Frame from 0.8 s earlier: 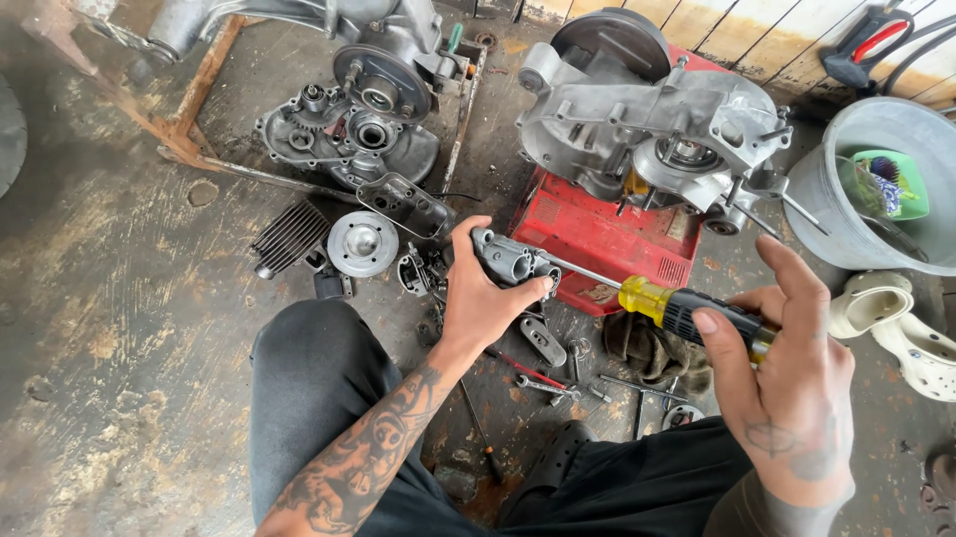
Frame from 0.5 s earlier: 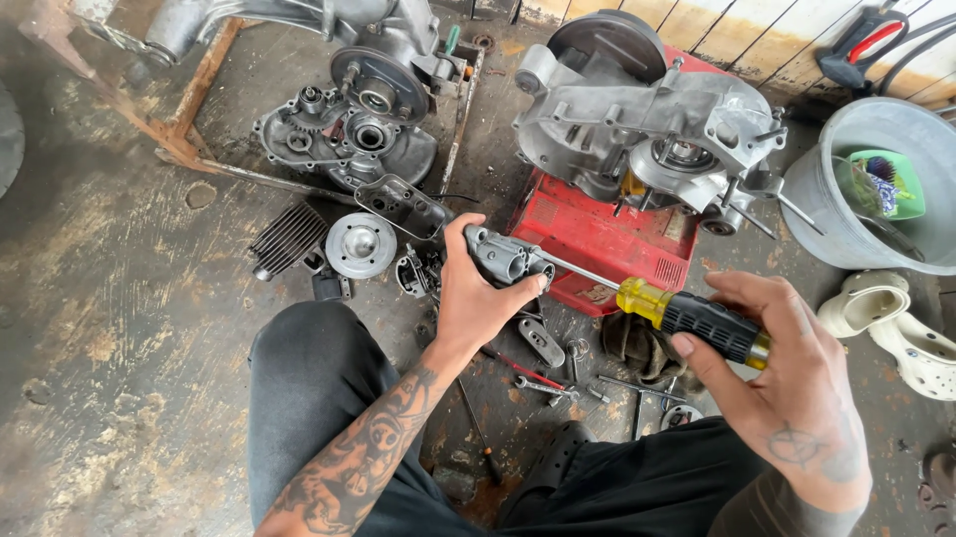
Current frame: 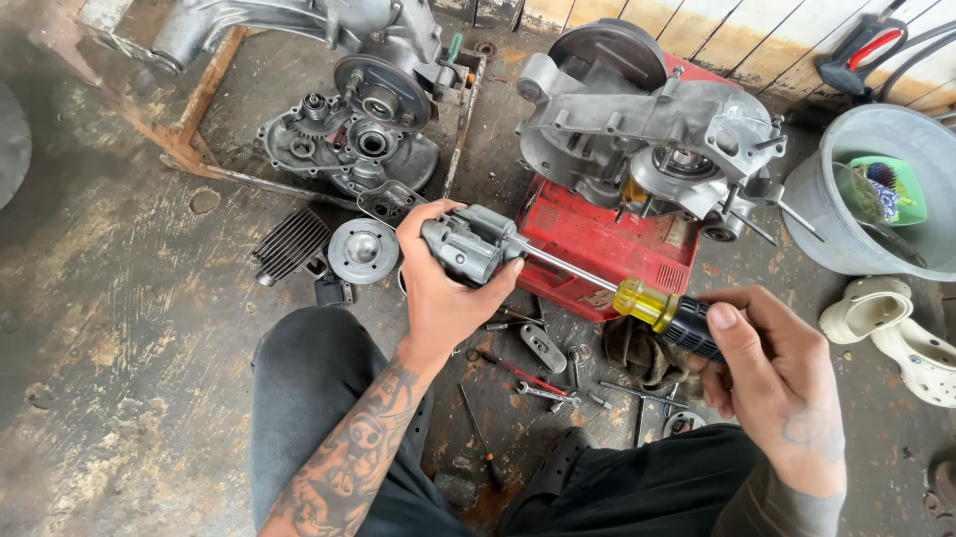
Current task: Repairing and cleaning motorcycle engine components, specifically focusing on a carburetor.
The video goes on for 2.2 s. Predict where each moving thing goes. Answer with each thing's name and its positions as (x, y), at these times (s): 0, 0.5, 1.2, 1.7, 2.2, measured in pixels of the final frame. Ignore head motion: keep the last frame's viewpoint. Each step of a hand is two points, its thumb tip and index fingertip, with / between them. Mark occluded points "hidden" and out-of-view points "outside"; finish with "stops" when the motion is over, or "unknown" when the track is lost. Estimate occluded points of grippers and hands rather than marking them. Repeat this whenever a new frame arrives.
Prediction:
grey metal carburetor: (471, 245) (442, 233) (435, 243) (442, 244) (450, 241)
screwdriver with yellow and black handle: (639, 301) (598, 304) (596, 328) (598, 327) (586, 316)
left hand: (511, 265)/(440, 206) (484, 255)/(408, 192) (482, 269)/(396, 211) (484, 268)/(401, 209) (488, 269)/(413, 205)
right hand: (716, 310)/(694, 308) (617, 341)/(632, 285) (637, 344)/(604, 330) (600, 388)/(619, 314) (606, 359)/(588, 301)

